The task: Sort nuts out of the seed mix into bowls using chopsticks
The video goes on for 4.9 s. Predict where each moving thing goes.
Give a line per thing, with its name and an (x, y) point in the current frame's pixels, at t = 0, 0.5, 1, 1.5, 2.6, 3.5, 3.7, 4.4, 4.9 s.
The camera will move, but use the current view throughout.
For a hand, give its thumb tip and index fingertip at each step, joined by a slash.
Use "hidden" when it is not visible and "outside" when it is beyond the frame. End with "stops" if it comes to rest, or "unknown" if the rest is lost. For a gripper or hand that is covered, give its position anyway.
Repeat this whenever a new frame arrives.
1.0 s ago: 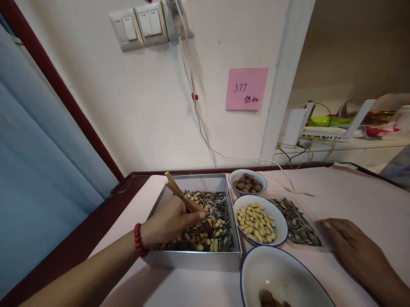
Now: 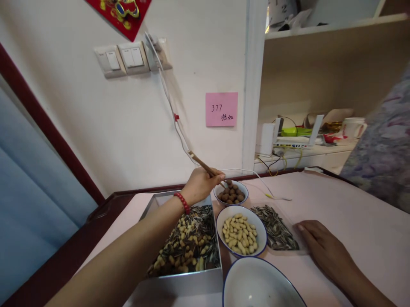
wooden chopsticks: (209, 170) (171, 188) (187, 196) (187, 209) (188, 210) stops
left hand: (224, 176)/(224, 178) (195, 196)/(195, 198) (203, 206)/(202, 210) (202, 231)/(200, 229) (199, 228)/(202, 229) (200, 232)/(203, 232) stops
right hand: (297, 225)/(294, 230) (299, 228)/(297, 231) (303, 227)/(300, 233) stops

